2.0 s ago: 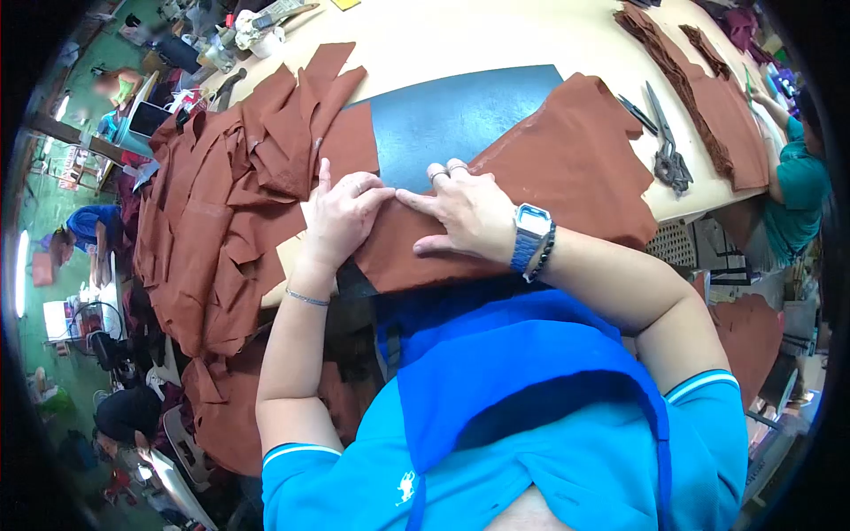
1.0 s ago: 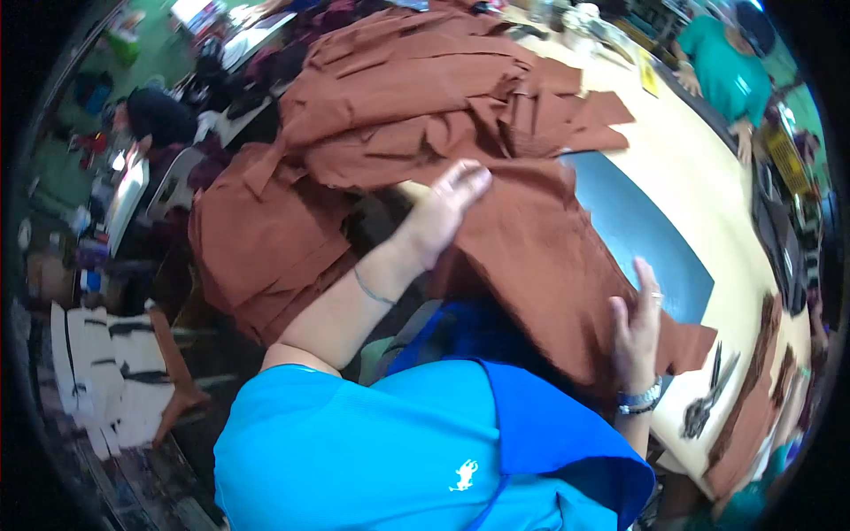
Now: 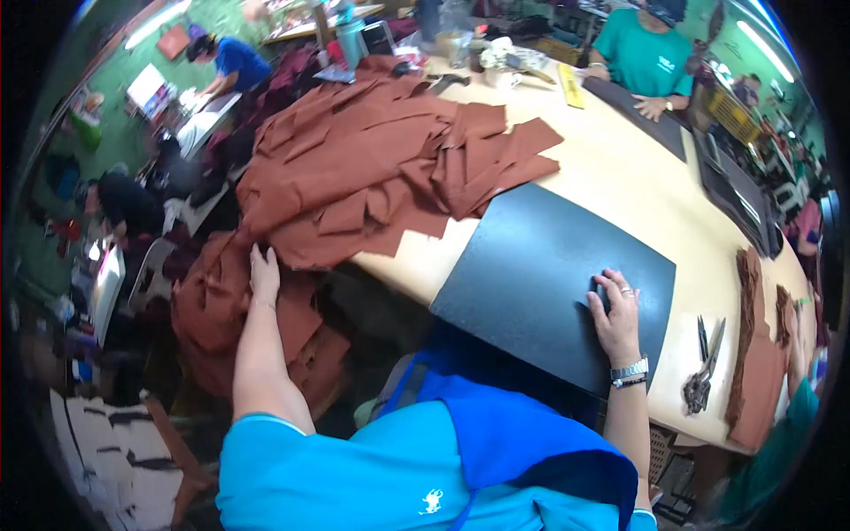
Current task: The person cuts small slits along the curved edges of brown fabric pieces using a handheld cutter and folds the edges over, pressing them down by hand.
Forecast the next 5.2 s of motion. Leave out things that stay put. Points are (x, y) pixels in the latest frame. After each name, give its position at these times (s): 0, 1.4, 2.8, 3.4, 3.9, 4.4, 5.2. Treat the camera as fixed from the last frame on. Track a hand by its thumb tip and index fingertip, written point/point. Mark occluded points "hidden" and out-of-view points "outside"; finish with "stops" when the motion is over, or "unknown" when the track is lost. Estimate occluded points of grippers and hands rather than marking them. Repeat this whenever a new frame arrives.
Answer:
brown fabric piece: hidden (608, 288) (594, 276) (594, 246) (613, 240) (612, 245) (616, 261)
left hand: (270, 247)/(254, 243) (559, 319)/(556, 306) (519, 291)/(513, 255) (477, 227)/(461, 215) (522, 276)/(523, 232) (506, 287)/(509, 262) (539, 266)/(538, 238)
right hand: (593, 297)/(598, 280) (661, 324)/(663, 314) (604, 306)/(618, 277) (635, 310)/(657, 293) (597, 292)/(611, 261) (567, 305)/(577, 274) (564, 316)/(564, 309)

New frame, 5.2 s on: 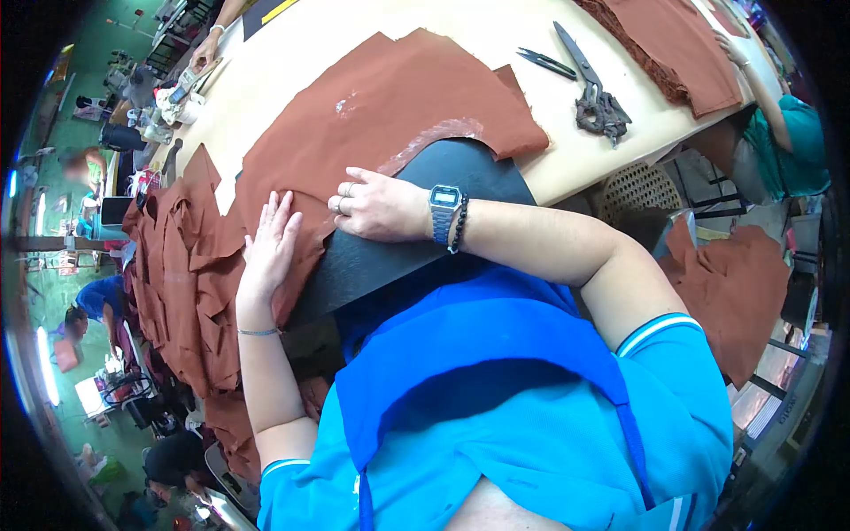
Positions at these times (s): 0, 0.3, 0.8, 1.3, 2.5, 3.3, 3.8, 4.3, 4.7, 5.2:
brown fabric piece: (352, 126) (359, 121) (363, 118) (357, 118) (327, 139) (354, 124) (340, 135) (338, 137) (336, 130) (341, 123)
small black thread snips: (547, 64) (547, 64) (547, 64) (547, 64) (547, 64) (544, 57) (543, 53) (464, 117) (374, 204) (388, 210)
left hand: (298, 219)/(286, 195) (304, 233)/(280, 195) (323, 300)/(304, 283) (447, 214)/(436, 182) (304, 265)/(263, 257) (298, 239)/(252, 232) (286, 240)/(268, 251) (292, 239)/(287, 244) (317, 239)/(331, 215) (313, 228)/(309, 205)
right hand: (355, 226)/(351, 218) (351, 231)/(346, 219) (342, 258)/(340, 219) (353, 250)/(345, 222) (367, 155)/(369, 132) (526, 85)/(526, 83) (547, 62)/(544, 43) (402, 162)/(403, 152) (349, 233)/(360, 217) (363, 192)/(366, 219)

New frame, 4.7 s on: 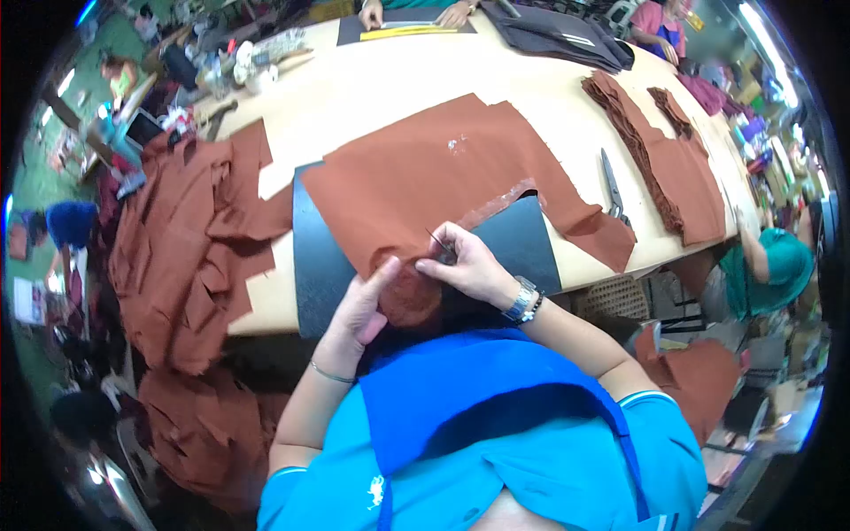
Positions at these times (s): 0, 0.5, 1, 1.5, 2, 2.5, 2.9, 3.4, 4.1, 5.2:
small black thread snips: (444, 248) (455, 258) (441, 255) (443, 259) (441, 262) (531, 237) (531, 239) (517, 223) (515, 227) (583, 175)
left hand: (392, 259)/(398, 244) (376, 248)/(374, 226) (378, 248)/(373, 222) (378, 248)/(374, 224) (380, 250)/(377, 223) (340, 225)/(323, 190) (468, 219)/(463, 217) (466, 209)/(463, 208) (465, 209)/(462, 209) (408, 260)/(425, 200)
right hand: (420, 265)/(431, 255) (447, 235)/(435, 258) (437, 238)/(423, 261) (438, 241)/(427, 265) (437, 245)/(428, 269) (537, 220)/(514, 231) (535, 219)/(514, 229) (518, 206)/(501, 215) (517, 213)/(500, 221) (588, 165)/(594, 161)

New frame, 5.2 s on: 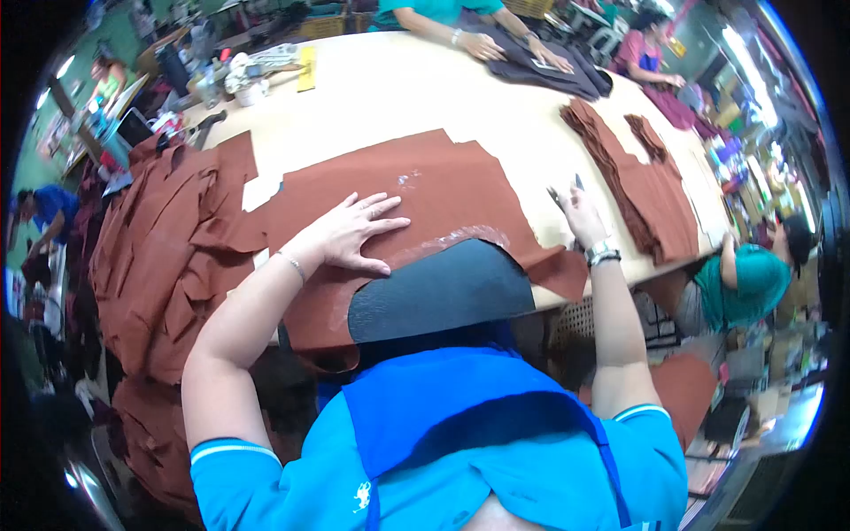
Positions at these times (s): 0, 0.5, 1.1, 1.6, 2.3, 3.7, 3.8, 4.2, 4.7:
brown fabric piece: (405, 199) (359, 193) (344, 273) (356, 250) (377, 272) (366, 269) (371, 264) (437, 248) (446, 261)
left hand: (386, 278)/(404, 220) (385, 206)/(361, 157) (452, 265)/(444, 230) (458, 248)/(448, 226) (419, 227)/(432, 230) (378, 186)/(395, 178) (359, 185)/(373, 171) (399, 299)/(392, 236) (417, 322)/(395, 264)
right hand: (561, 190)/(567, 186) (470, 252)/(479, 218) (547, 197)/(537, 192) (470, 229)/(464, 222) (485, 248)/(463, 232) (472, 264)/(467, 247) (473, 276)/(476, 259) (511, 150)/(513, 133) (470, 225)/(474, 205)

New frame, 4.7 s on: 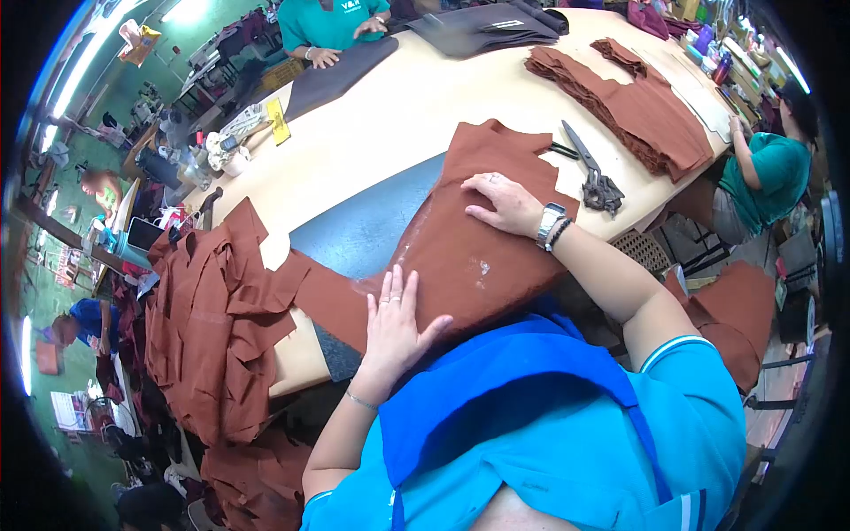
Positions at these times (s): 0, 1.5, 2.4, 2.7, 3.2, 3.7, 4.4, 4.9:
brown fabric piece: (458, 252) (470, 279) (464, 254) (469, 249) (470, 250) (468, 247) (452, 257) (421, 305)
left hand: (448, 318)/(411, 271) (413, 269)/(413, 262) (393, 297)/(391, 291) (391, 300)/(391, 296) (376, 308)/(380, 302) (367, 310)/(368, 308) (398, 379)/(396, 383) (395, 367)/(391, 343)
right hand: (470, 210)/(467, 190) (438, 251)/(423, 235) (436, 277)/(412, 266) (435, 284)/(408, 276) (430, 289)/(400, 286) (417, 294)/(383, 296) (430, 302)/(404, 269) (410, 324)/(376, 289)

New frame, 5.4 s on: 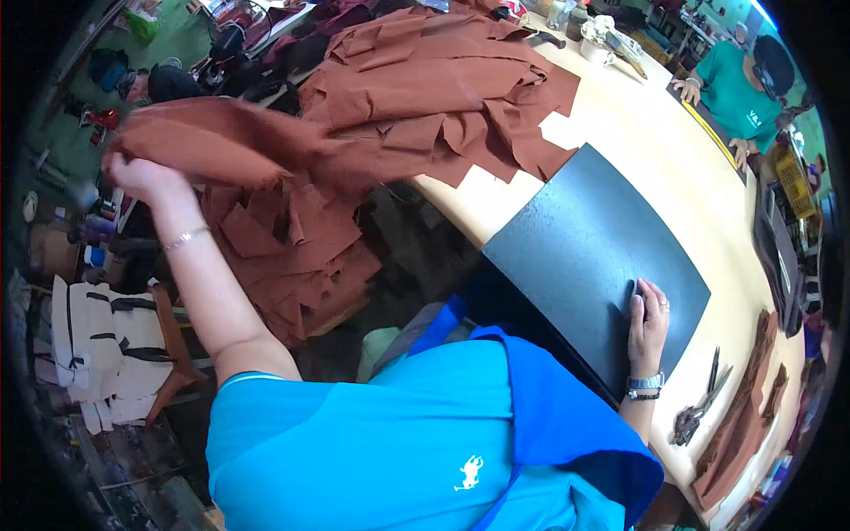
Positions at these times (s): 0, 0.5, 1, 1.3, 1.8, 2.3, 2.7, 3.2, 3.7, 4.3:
brown fabric piece: (226, 143) (248, 203) (270, 194) (270, 194) (270, 194) hidden hidden hidden hidden hidden
brown fabric piece: hidden hidden (431, 75) (442, 72) (485, 49) (665, 257) (647, 260) (722, 274) (694, 200) (640, 208)
left hand: (118, 142)/(126, 121) (313, 155)/(294, 160) (465, 80)/(434, 70) (442, 52)/(430, 46) outside (624, 306)/(638, 296) (612, 217)/(613, 189) (551, 82)/(564, 81) (617, 39)/(616, 41) (574, 206)/(562, 166)
right hand: (638, 298)/(642, 282) (635, 300)/(640, 287) (638, 297)/(641, 287) (640, 296)/(643, 288) (643, 297)/(642, 290) (696, 311)/(706, 302) (668, 305)/(674, 299) (746, 369)/(751, 355) (780, 298)/(777, 285) (710, 376)/(717, 369)

